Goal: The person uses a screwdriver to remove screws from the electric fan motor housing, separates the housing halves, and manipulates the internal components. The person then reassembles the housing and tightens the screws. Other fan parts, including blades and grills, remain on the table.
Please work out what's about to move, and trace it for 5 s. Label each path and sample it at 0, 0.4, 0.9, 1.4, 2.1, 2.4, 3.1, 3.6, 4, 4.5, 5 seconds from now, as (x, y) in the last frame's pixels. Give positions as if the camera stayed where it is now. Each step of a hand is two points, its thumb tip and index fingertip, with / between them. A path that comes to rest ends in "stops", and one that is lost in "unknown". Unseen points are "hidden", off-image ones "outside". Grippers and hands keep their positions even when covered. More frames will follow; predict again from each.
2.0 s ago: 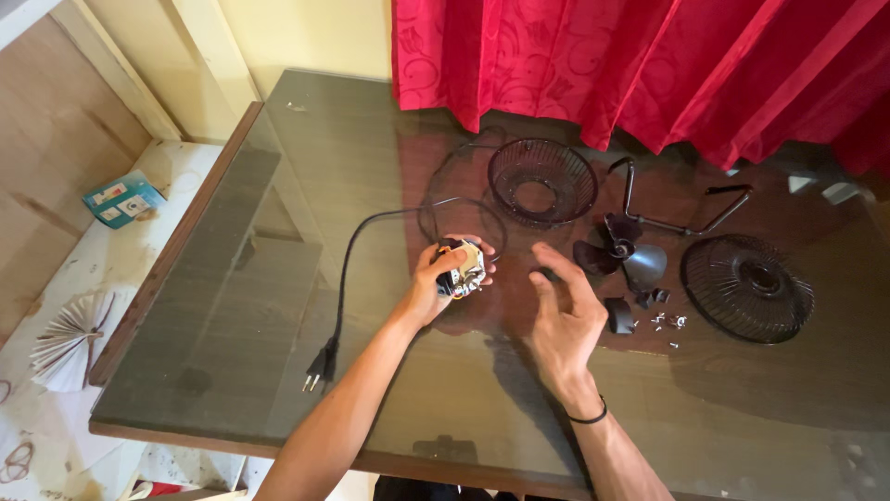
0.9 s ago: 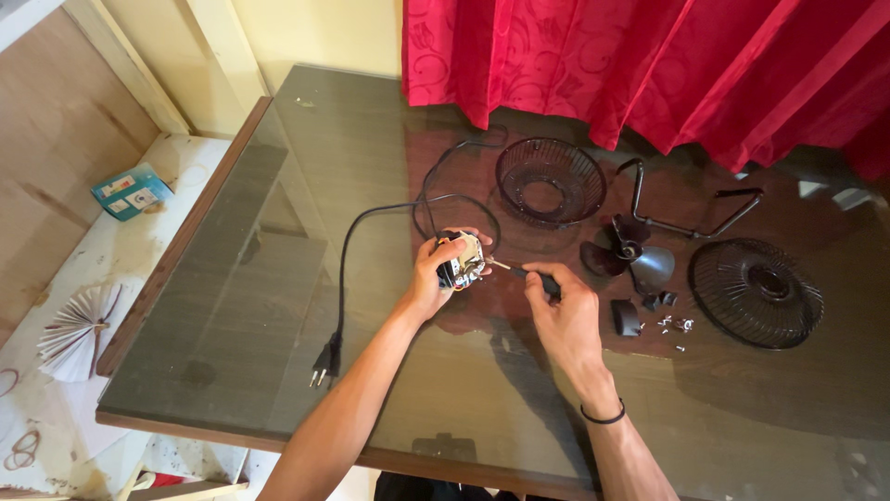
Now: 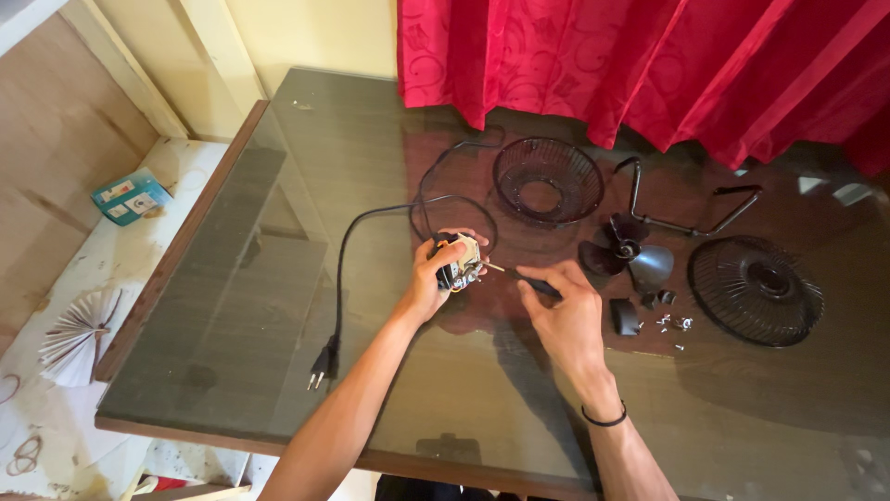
fan motor with black power cord: (459, 263) (462, 263) (463, 264) (462, 264) (473, 271) (474, 272) (470, 270) (458, 260) (461, 267) (469, 269) (474, 274)
black-handled screwdriver: (521, 277) (522, 281) (521, 284) (519, 284) (541, 269) (532, 269) (529, 278) (527, 304) stops
long silver screw: hidden hidden hidden hidden hidden hidden (466, 337) (428, 378) (399, 410) (508, 366) (606, 326)
left hand: (459, 245)/(470, 234) (463, 247)/(472, 236) (464, 249)/(473, 236) (463, 249)/(472, 237) (485, 271)/(492, 254) (486, 273)/(494, 256) (478, 261)/(489, 248) (459, 246)/(470, 235) (461, 250)/(475, 240) (470, 251)/(485, 242) (479, 260)/(490, 249)
right hand: (524, 288)/(524, 270) (525, 278)/(528, 262) (517, 290)/(514, 270) (516, 287)/(521, 269) (501, 286)/(508, 275) (499, 286)/(506, 278) (503, 290)/(510, 285) (440, 394)/(444, 369) (409, 414)/(408, 402) (536, 382)/(541, 376) (607, 329)/(616, 329)

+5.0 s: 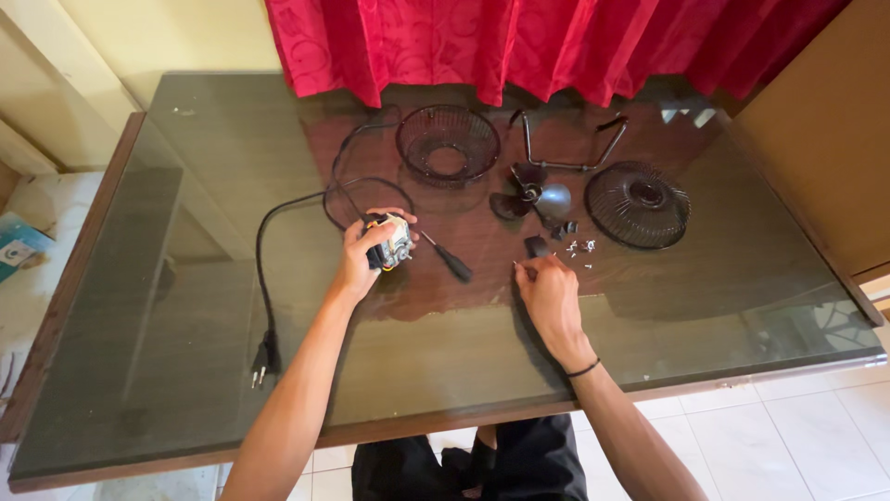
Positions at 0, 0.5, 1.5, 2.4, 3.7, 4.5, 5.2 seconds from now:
fan motor with black power cord: (388, 241) (389, 239) (391, 239) (389, 240) (372, 230) stops
black-handled screwdriver: (448, 257) (448, 257) (448, 257) (448, 257) (423, 256) stops
long silver screw: (515, 263) (521, 254) (525, 255) (525, 244) (517, 242) stops
black plastic motor cover: (537, 248) (536, 246) (531, 237) (527, 232) (516, 228) stops
left hand: (389, 227)/(399, 215) (389, 226)/(400, 214) (388, 226)/(400, 214) (388, 226)/(398, 214) (377, 218)/(375, 204) (365, 211)/(376, 204) (362, 210)/(376, 204)
right hand: (517, 265)/(525, 264) (527, 254)/(544, 236) (527, 264)/(534, 244) (534, 249)/(538, 240) (422, 259)/(425, 249) (416, 258)/(422, 249) (414, 259)/(421, 252)

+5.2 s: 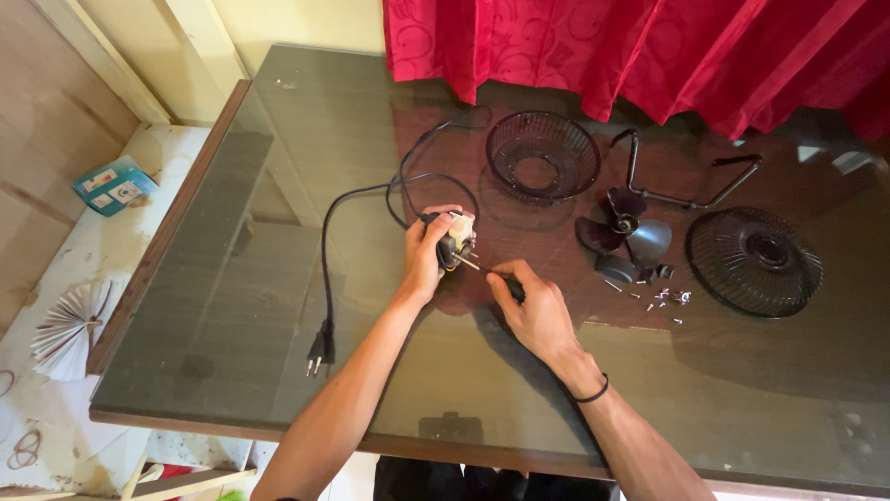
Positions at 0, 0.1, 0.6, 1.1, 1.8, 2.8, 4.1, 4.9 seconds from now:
left hand: (445, 215)/(459, 209) (444, 215)/(458, 210) (460, 222)/(464, 214) stops
right hand: (492, 279)/(499, 272) (492, 279)/(498, 272) (494, 283)/(499, 279) (487, 285)/(478, 282) (497, 284)/(492, 277) (491, 289)/(494, 274) (501, 281)/(493, 256) (498, 287)/(497, 265)

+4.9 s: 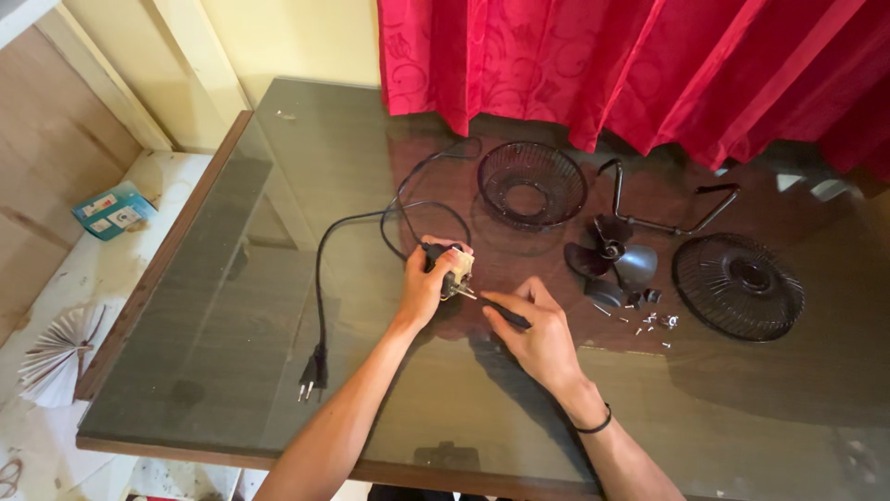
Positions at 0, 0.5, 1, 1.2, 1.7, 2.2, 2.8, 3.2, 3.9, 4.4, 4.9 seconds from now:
right hand: (490, 314)/(489, 293) (506, 295)/(494, 294) (492, 313)/(496, 302) (491, 315)/(492, 299) (506, 302)/(499, 292) (492, 322)/(492, 314) (501, 303)/(493, 316) (493, 312)/(493, 298) (501, 303)/(494, 300) (486, 312)/(491, 299) (482, 314)/(490, 298)

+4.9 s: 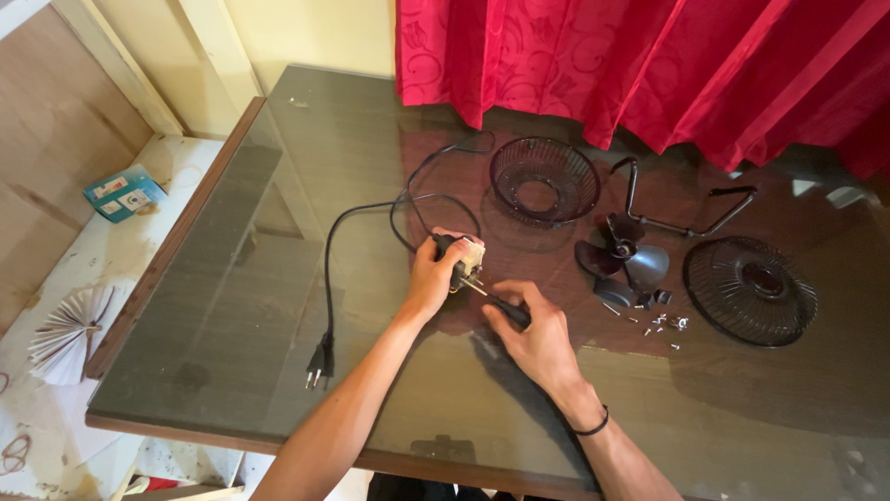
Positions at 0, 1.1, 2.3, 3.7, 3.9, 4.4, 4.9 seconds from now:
right hand: (492, 310)/(500, 294) (507, 295)/(496, 301) (499, 306)/(493, 315) (497, 317)/(500, 308) (494, 316)/(500, 313) (486, 302)/(493, 286) (474, 297)/(484, 287)

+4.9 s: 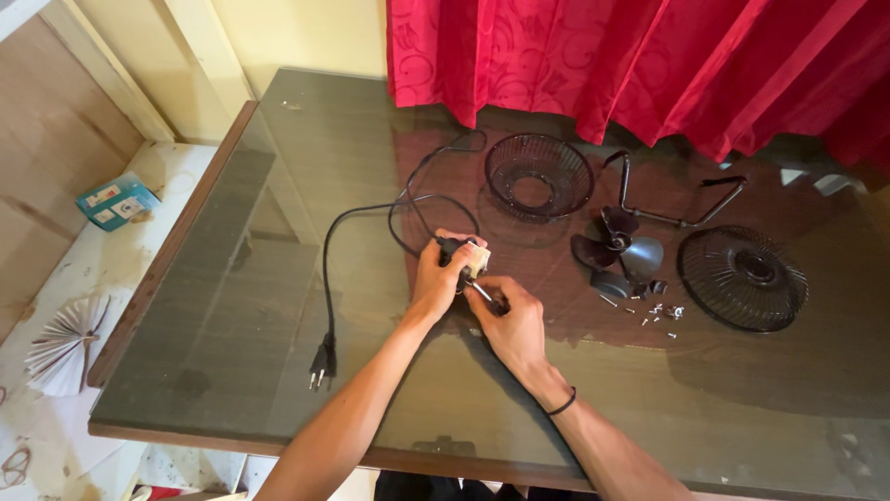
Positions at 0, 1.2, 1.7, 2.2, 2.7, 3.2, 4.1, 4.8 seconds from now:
black-handled screwdriver: (491, 302) (504, 279) stops
left hand: (470, 246)/(471, 243) (461, 240)/(464, 241) (466, 242)/(467, 242) (474, 249)/(472, 245) (475, 248)/(473, 244) (469, 245)/(472, 244) (455, 235)/(463, 237) (455, 235)/(461, 238)
right hand: (470, 293)/(480, 282) (512, 284)/(510, 265) (492, 289)/(497, 273) (474, 296)/(480, 283) (475, 297)/(482, 283) (502, 283)/(509, 274) (506, 296)/(511, 288) (507, 293)/(506, 277)

